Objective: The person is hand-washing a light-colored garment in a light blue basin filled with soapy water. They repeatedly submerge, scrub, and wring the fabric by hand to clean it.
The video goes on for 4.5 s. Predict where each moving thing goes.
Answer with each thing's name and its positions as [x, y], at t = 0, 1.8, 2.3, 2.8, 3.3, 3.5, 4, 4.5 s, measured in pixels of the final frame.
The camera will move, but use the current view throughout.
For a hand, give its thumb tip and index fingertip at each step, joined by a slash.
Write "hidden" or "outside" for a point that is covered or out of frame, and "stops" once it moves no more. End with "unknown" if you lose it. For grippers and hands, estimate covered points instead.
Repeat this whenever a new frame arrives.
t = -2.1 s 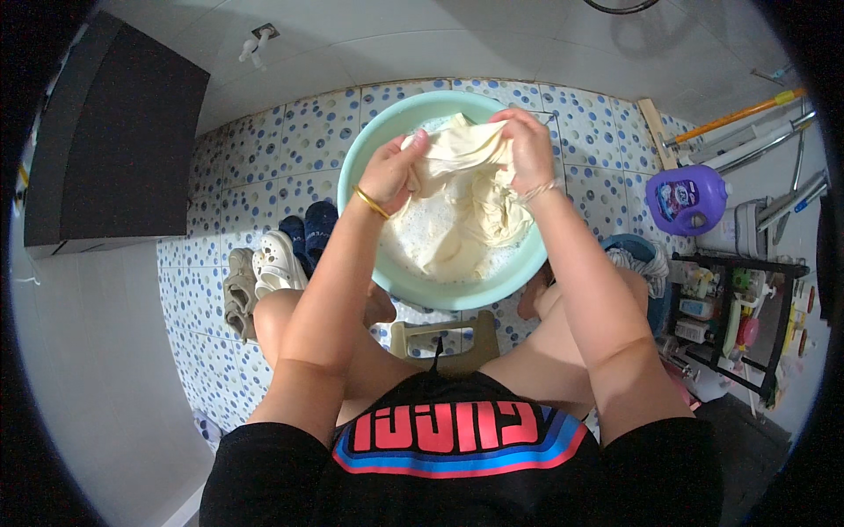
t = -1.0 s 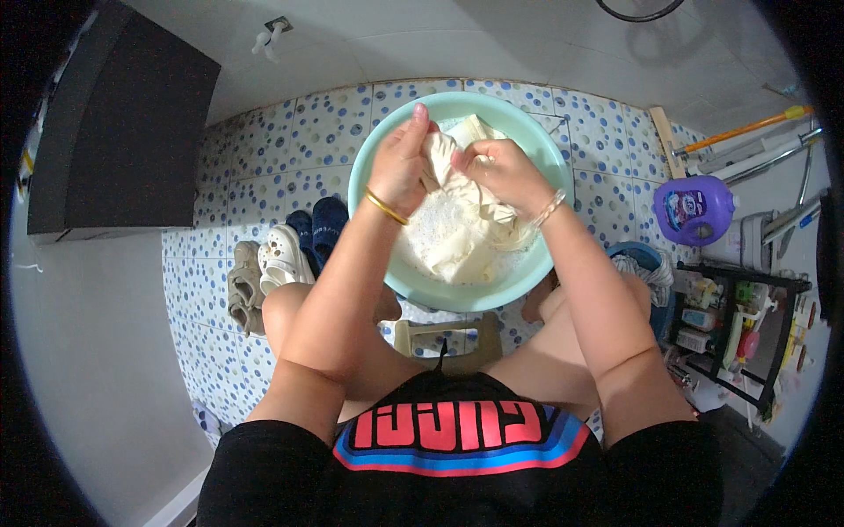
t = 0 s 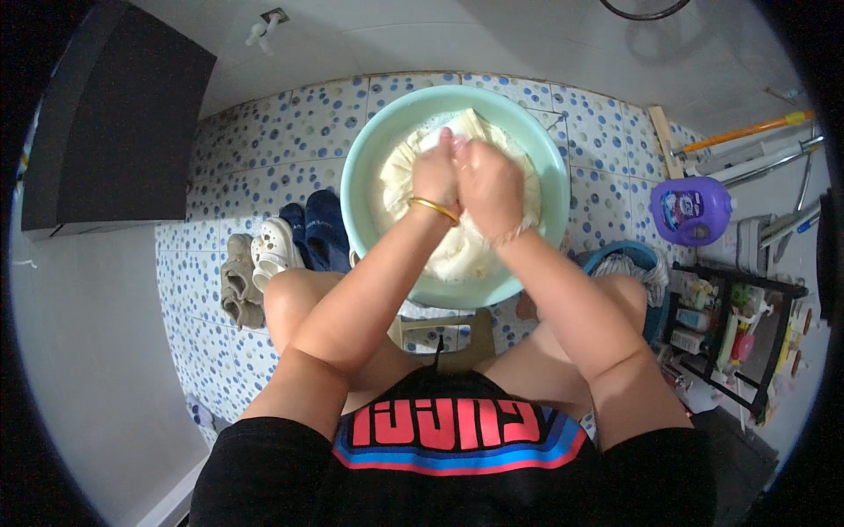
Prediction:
cream-colored garment: [462, 198] [471, 182] [476, 183] [474, 193] [485, 226] [464, 228] [474, 208] [454, 217]
left hand: [441, 129]/[459, 154] [414, 183]/[414, 185] [410, 169]/[420, 176] [446, 153]/[465, 165] [488, 181]/[461, 160] [455, 159]/[451, 157] [365, 130]/[411, 118] [470, 140]/[498, 153]
right hand: [458, 142]/[462, 159] [436, 192]/[442, 195] [418, 191]/[428, 194] [438, 165]/[453, 174] [488, 148]/[477, 152] [475, 199]/[476, 180] [557, 174]/[555, 155] [486, 150]/[490, 164]

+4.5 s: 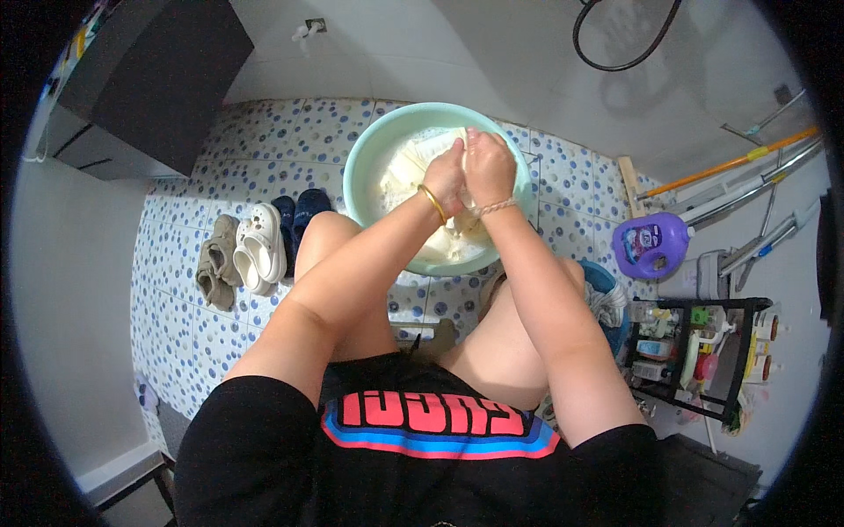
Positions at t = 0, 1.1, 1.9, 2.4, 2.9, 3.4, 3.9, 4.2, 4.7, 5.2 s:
cream-colored garment: [435, 191] [448, 174] [434, 196] [439, 174] [463, 182] [449, 151] [441, 178] [450, 171] [451, 142] [445, 193]
left hand: [455, 137]/[476, 150] [446, 101]/[458, 111] [437, 124]/[455, 139] [429, 95]/[427, 110] [488, 158]/[485, 155] [439, 78]/[451, 78] [435, 104]/[436, 127] [443, 106]/[450, 122] [400, 69]/[436, 68] [432, 175]/[448, 180]
right hand: [467, 134]/[469, 149] [477, 119]/[466, 129] [445, 125]/[451, 139] [454, 140]/[445, 155] [504, 125]/[487, 125] [502, 107]/[499, 117] [490, 123]/[468, 124] [508, 115]/[479, 115] [512, 108]/[496, 96] [462, 192]/[475, 212]

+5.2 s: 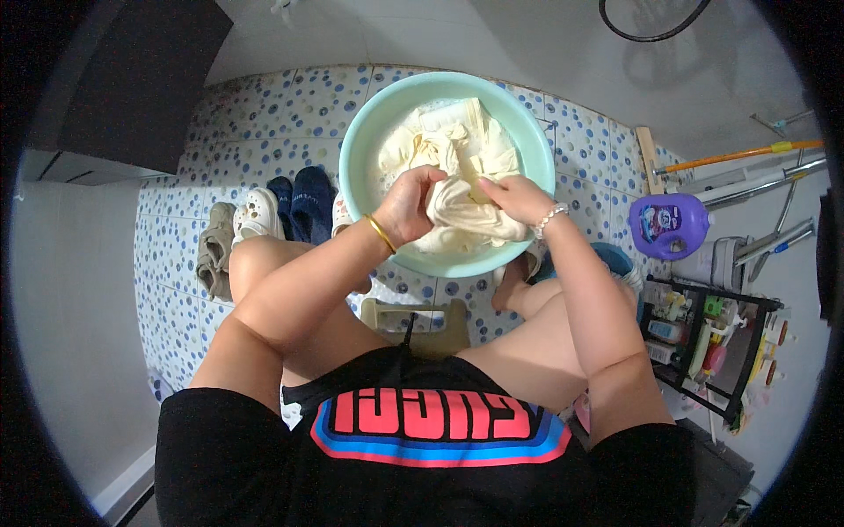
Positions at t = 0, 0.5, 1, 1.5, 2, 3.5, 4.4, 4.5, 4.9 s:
cream-colored garment: [459, 182] [460, 172] [453, 164] [462, 176] [469, 174] [471, 164] [461, 168] [446, 168] [454, 185]
left hand: [444, 164]/[463, 169] [430, 100]/[461, 103] [418, 72]/[442, 75] [454, 91]/[466, 97] [469, 113]/[481, 109] [452, 166]/[450, 154] [425, 141]/[423, 143] [416, 119]/[423, 127] [458, 121]/[463, 133]
right hand: [478, 179]/[492, 199] [504, 97]/[483, 95] [491, 125]/[487, 144] [490, 150]/[487, 147] [516, 99]/[511, 99] [535, 101]/[533, 101] [450, 147]/[452, 141] [442, 130]/[440, 123] [461, 100]/[467, 117]

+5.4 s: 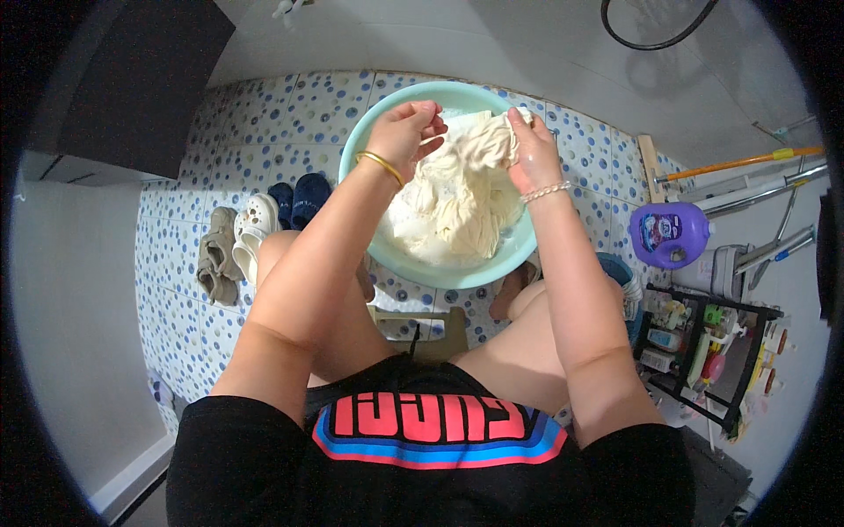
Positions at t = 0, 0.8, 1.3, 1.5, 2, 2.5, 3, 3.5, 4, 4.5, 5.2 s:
cream-colored garment: [458, 184] [466, 182] [450, 197] [452, 200] [454, 186] [458, 162] [447, 196] [449, 198] [456, 171] [455, 173] [451, 175]
left hand: [438, 104]/[444, 112] [455, 118]/[481, 131] [436, 122]/[458, 143] [439, 125]/[458, 142] [443, 112]/[465, 128] [433, 133]/[444, 151] [440, 137]/[459, 154] [470, 157]/[465, 162] [436, 101]/[446, 96] [437, 121]/[452, 141] [418, 121]/[421, 130]
right hand: [511, 111]/[506, 108] [520, 91]/[509, 99] [438, 131]/[449, 145] [448, 119]/[457, 136] [491, 101]/[477, 128] [412, 165]/[427, 163] [439, 130]/[447, 146] [484, 103]/[472, 133] [508, 127]/[506, 111] [442, 147]/[451, 163] [526, 122]/[513, 152]

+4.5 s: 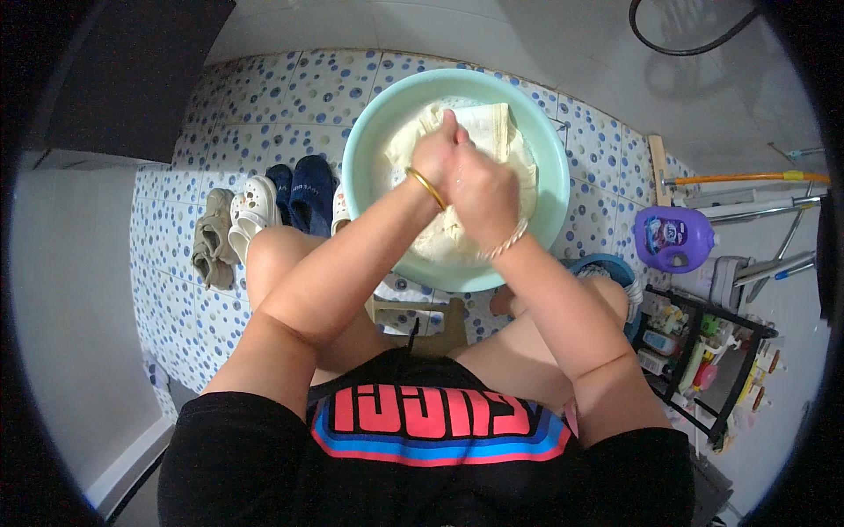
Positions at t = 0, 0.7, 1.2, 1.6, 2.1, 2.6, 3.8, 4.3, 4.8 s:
cream-colored garment: [471, 171] [469, 178] [464, 171] [474, 190] [456, 188] [470, 186] [481, 177] [486, 170] [471, 193]
left hand: [454, 113]/[469, 136] [438, 117]/[440, 126] [437, 192]/[442, 146] [447, 161]/[434, 147] [427, 113]/[451, 120] [484, 149]/[494, 161] [460, 136]/[446, 136] [439, 177]/[433, 169] [485, 116]/[495, 129]
right hand: [460, 145]/[468, 161] [555, 128]/[537, 157] [457, 197]/[460, 174] [461, 197]/[464, 191] [491, 142]/[495, 126] [481, 155]/[492, 150] [516, 119]/[502, 122] [544, 122]/[531, 124] [467, 181]/[479, 150]

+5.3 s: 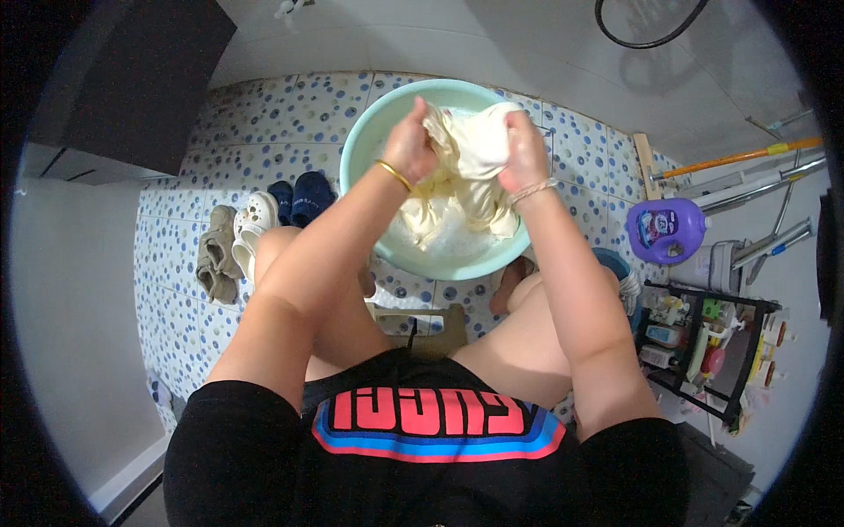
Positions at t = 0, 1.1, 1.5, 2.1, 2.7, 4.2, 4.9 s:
cream-colored garment: [462, 165] [464, 175] [462, 169] [472, 177] [496, 187] [452, 164] [469, 161]
left hand: [420, 97]/[448, 105] [414, 170]/[405, 167] [432, 168]/[440, 177] [462, 118]/[473, 133] [455, 138]/[453, 146] [458, 121]/[474, 133] [472, 129]/[454, 111]
right hand: [497, 117]/[488, 110] [419, 205]/[420, 202] [407, 157]/[414, 163] [491, 104]/[485, 130] [550, 155]/[540, 141] [466, 114]/[471, 125] [491, 109]/[485, 113]

